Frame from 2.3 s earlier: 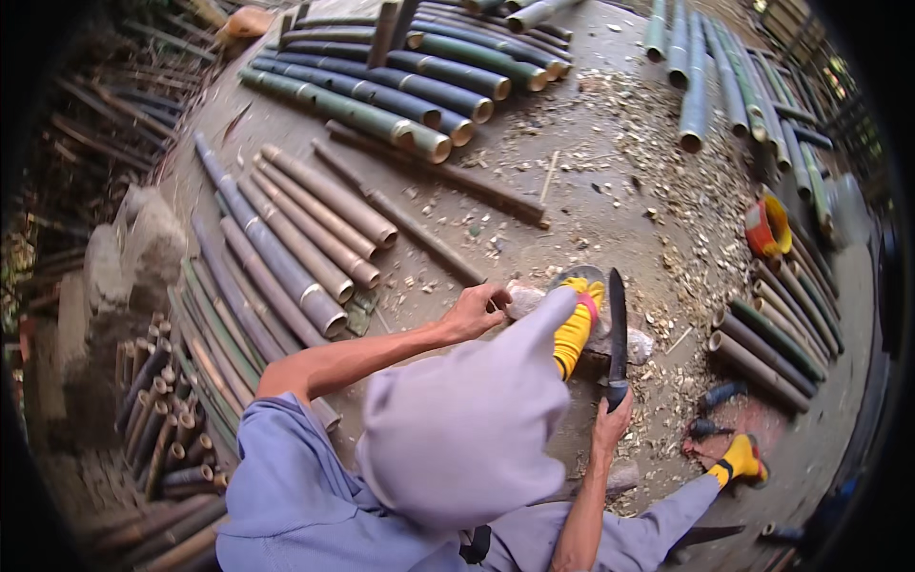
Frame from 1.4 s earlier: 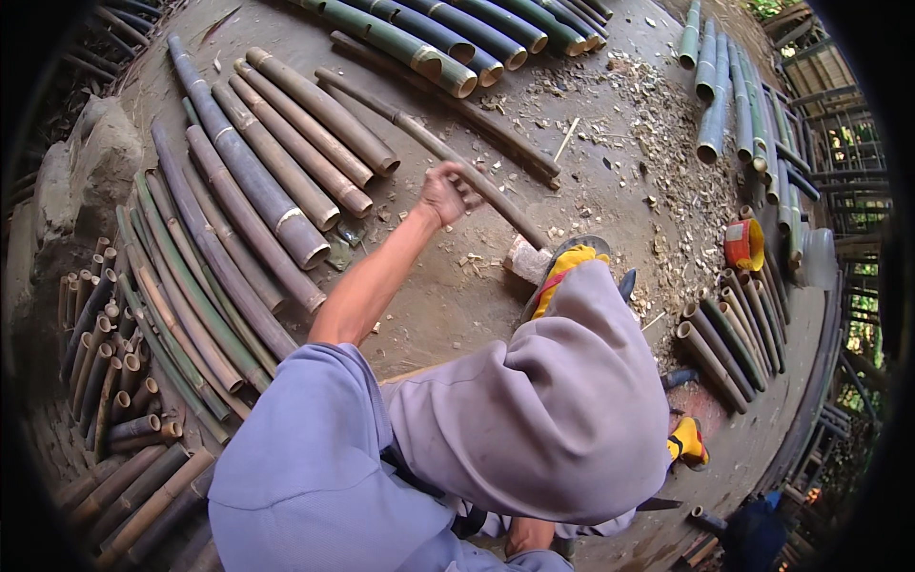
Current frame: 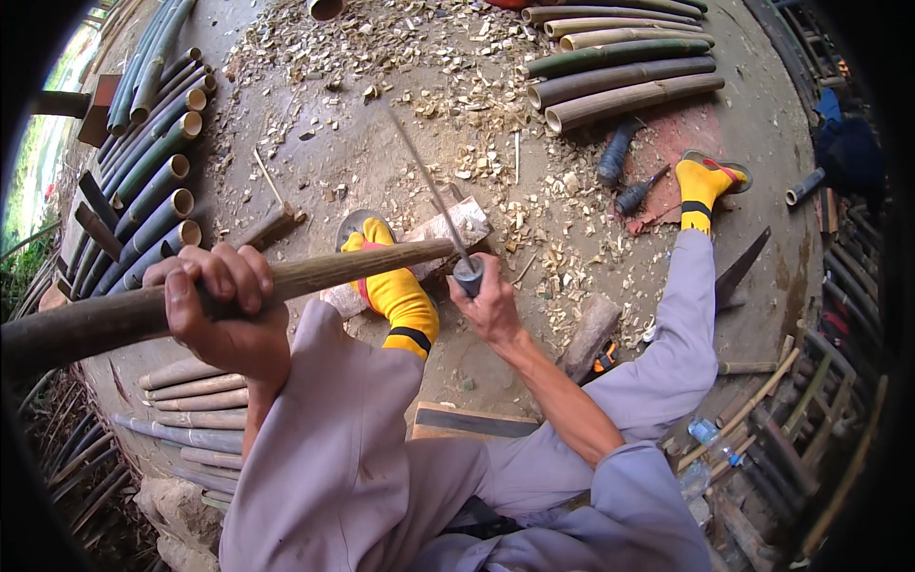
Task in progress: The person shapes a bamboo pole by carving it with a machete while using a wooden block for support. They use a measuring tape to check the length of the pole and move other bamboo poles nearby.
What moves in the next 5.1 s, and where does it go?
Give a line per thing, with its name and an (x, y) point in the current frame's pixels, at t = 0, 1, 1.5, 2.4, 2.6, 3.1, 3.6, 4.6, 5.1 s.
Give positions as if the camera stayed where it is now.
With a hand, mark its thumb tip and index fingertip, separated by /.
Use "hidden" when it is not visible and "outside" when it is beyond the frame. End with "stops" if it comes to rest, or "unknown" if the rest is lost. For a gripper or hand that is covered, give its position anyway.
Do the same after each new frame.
machete with dark handle: (436, 200) (459, 210) (440, 204) (443, 201) (441, 204) (439, 194) (429, 206) (423, 216) (433, 205)
slender brown bamboo pole: (265, 283) (151, 311) (244, 293) (257, 331) (261, 332) (235, 321) (236, 326) (242, 336) (251, 345)
left hand: (170, 272)/(192, 272) (177, 246)/(168, 265) (137, 277)/(158, 303) (161, 370)/(143, 336) (171, 374)/(139, 329) (117, 345)/(143, 346) (134, 359)/(127, 343) (142, 368)/(144, 361) (158, 399)/(137, 372)
right hand: (450, 280)/(476, 255) (469, 291)/(488, 274) (450, 275)/(475, 260) (450, 289)/(476, 274) (454, 280)/(477, 272) (450, 284)/(478, 269) (447, 279)/(469, 267) (443, 288)/(468, 272) (446, 290)/(469, 273)

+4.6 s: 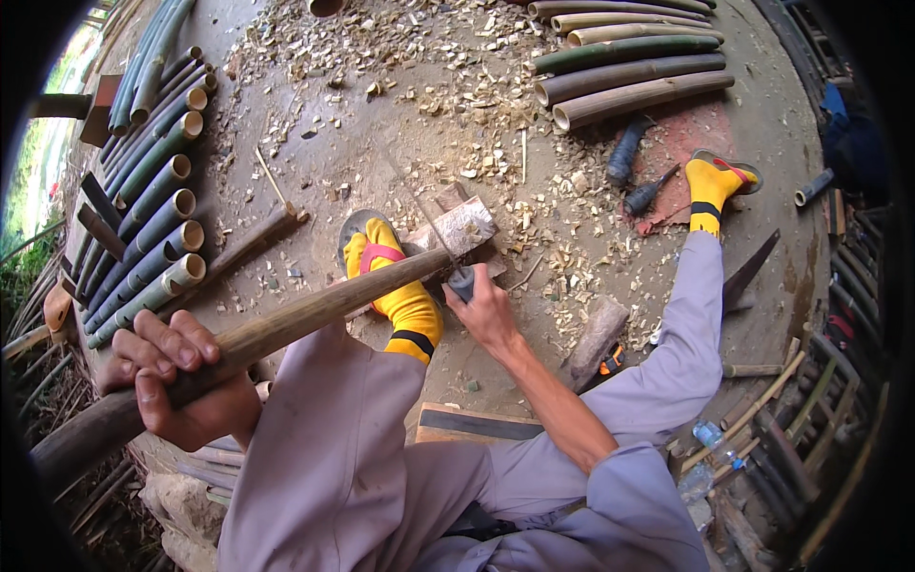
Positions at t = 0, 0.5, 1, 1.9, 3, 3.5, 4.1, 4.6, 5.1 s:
machete with dark handle: (427, 219) (438, 208) (439, 210) (436, 208) (442, 207) (481, 184) (346, 156) (353, 167) (345, 166)
slender brown bamboo pole: (243, 345) (252, 355) (244, 345) (241, 353) (234, 375) (82, 356) (171, 538) (179, 527) (180, 507)
left hand: (142, 384)/(144, 376) (159, 415)/(137, 389) (122, 373)/(127, 362) (128, 392)/(130, 376) (130, 426)/(123, 399) (39, 385)/(19, 294) (175, 551)/(143, 518) (177, 521)/(152, 503) (172, 483)/(152, 485)
right hand: (447, 292)/(472, 276) (450, 295)/(474, 277) (450, 290)/(474, 276) (452, 288)/(476, 275) (457, 289)/(477, 278) (492, 325)/(519, 287) (398, 330)/(431, 275) (404, 303)/(438, 263) (396, 319)/(438, 264)

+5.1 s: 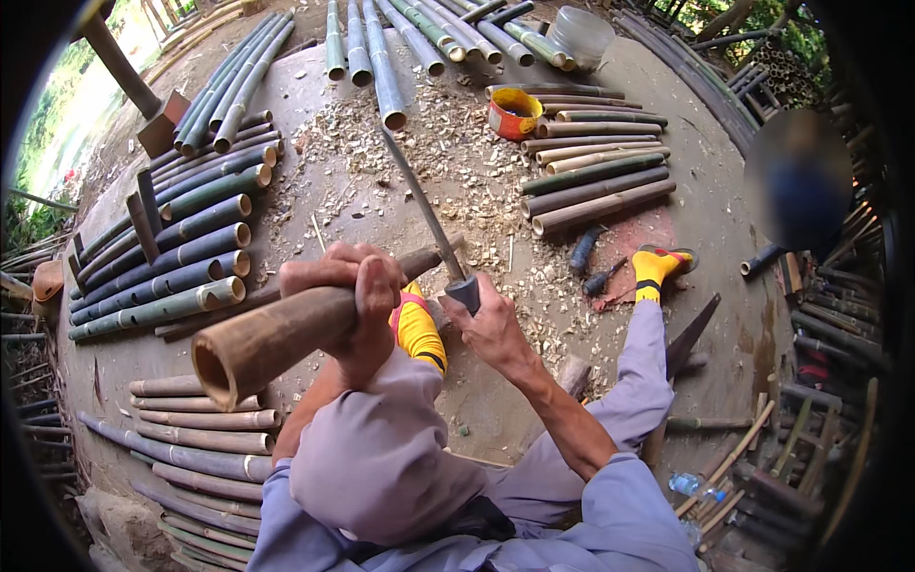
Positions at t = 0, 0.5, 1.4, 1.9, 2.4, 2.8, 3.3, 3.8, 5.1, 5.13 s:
machete with dark handle: (429, 217) (452, 206) (481, 198) (527, 191) (610, 194) (568, 186) (671, 211) (583, 180) (550, 181) (576, 184)
slender brown bamboo pole: (350, 300) (349, 296) (368, 283) (385, 267) (391, 264) (390, 264) (396, 259) (419, 269) (404, 262) (406, 261)
left hand: (374, 270)/(346, 276) (376, 263)/(336, 266) (385, 239)/(350, 246) (400, 232)/(360, 234) (402, 228)/(364, 233) (404, 225)/(369, 230) (410, 224)/(371, 228) (406, 264)/(382, 270) (386, 241)/(356, 247) (387, 241)/(357, 247)
right hand: (443, 307)/(467, 284) (461, 311)/(482, 288) (471, 304)/(489, 281) (504, 309)/(519, 287) (513, 313)/(536, 272) (510, 305)/(534, 273) (521, 316)/(546, 287) (521, 316)/(532, 295) (502, 303)/(521, 288) (497, 305)/(517, 289)

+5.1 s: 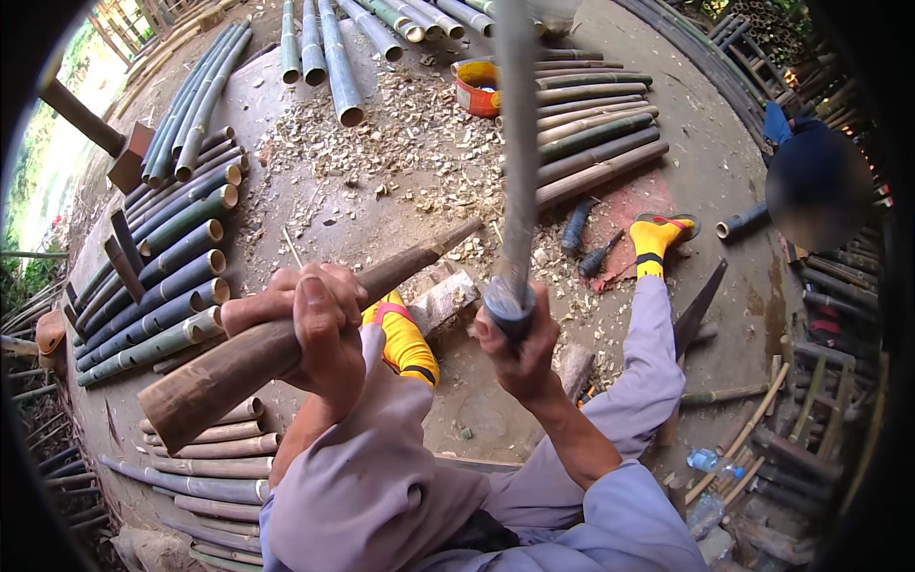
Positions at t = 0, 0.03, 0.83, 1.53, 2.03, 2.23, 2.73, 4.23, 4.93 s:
machete with dark handle: (519, 164) (552, 164) (440, 192) (482, 229) (444, 203) (445, 244) (483, 226) (499, 286) (437, 278)
slender brown bamboo pole: (336, 305) (338, 303) (336, 309) (338, 315) (331, 306) (346, 299) (341, 297) (263, 259) (318, 291)
left hand: (310, 284)/(279, 297) (311, 285)/(279, 297) (314, 316)/(295, 302) (320, 307)/(291, 302) (306, 319)/(284, 309) (313, 321)/(293, 310) (295, 326)/(278, 321) (220, 211)/(233, 226) (300, 270)/(301, 282)
right hand: (477, 316)/(499, 294) (473, 317)/(495, 295) (456, 316)/(472, 294) (489, 291)/(496, 294) (463, 306)/(480, 292) (461, 303)/(480, 286) (484, 293)/(495, 293) (491, 360)/(505, 350) (447, 342)/(465, 331)

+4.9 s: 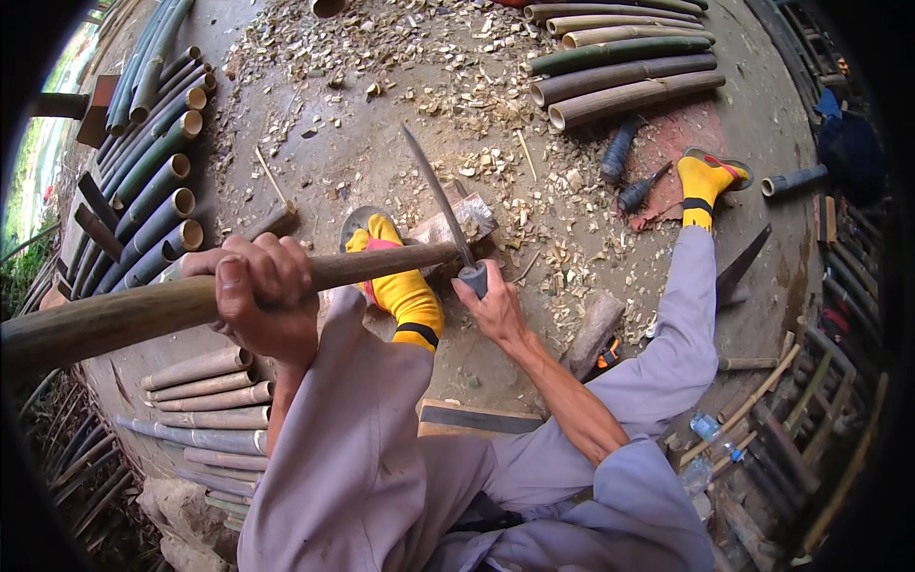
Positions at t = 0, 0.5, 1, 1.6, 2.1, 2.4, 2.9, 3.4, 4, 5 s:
machete with dark handle: (445, 204) (456, 194) (456, 200) (462, 188) (441, 213) (449, 210) (442, 213) (453, 190) (440, 208) (446, 210)
slender brown bamboo pole: (257, 286) (259, 297) (265, 283) (259, 306) (266, 302) (261, 307) (254, 305) (255, 313) (254, 308) (264, 326)
left hand: (225, 261)/(233, 275) (240, 292)/(240, 275) (194, 263)/(194, 269) (204, 309)/(187, 289) (227, 308)/(184, 276) (193, 300)/(179, 288) (190, 307)/(168, 277) (183, 321)/(176, 310) (182, 315)/(155, 289) (180, 335)/(180, 327)

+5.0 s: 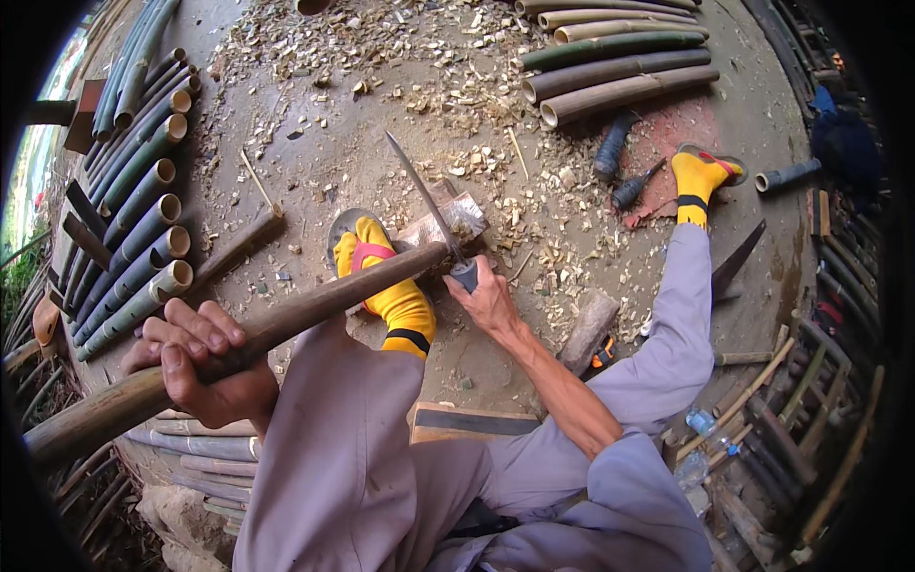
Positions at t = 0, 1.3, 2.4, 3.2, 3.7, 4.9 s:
machete with dark handle: (432, 207) (451, 200) (477, 198) (439, 193) (432, 202) (444, 186)
slender brown bamboo pole: (250, 336) (181, 353) stops
brown bamboo pole with node: (232, 253) (215, 275) (215, 243) (240, 283) (235, 300) (231, 306)
left hand: (163, 356)/(162, 347) (269, 242)/(263, 225) (145, 203)/(149, 198) (224, 283)/(214, 264) (246, 321)/(230, 281) (206, 308)/(187, 296)
right hand: (449, 282)/(470, 268) (467, 273)/(486, 261) (483, 288)/(504, 265) (448, 274)/(472, 256) stops

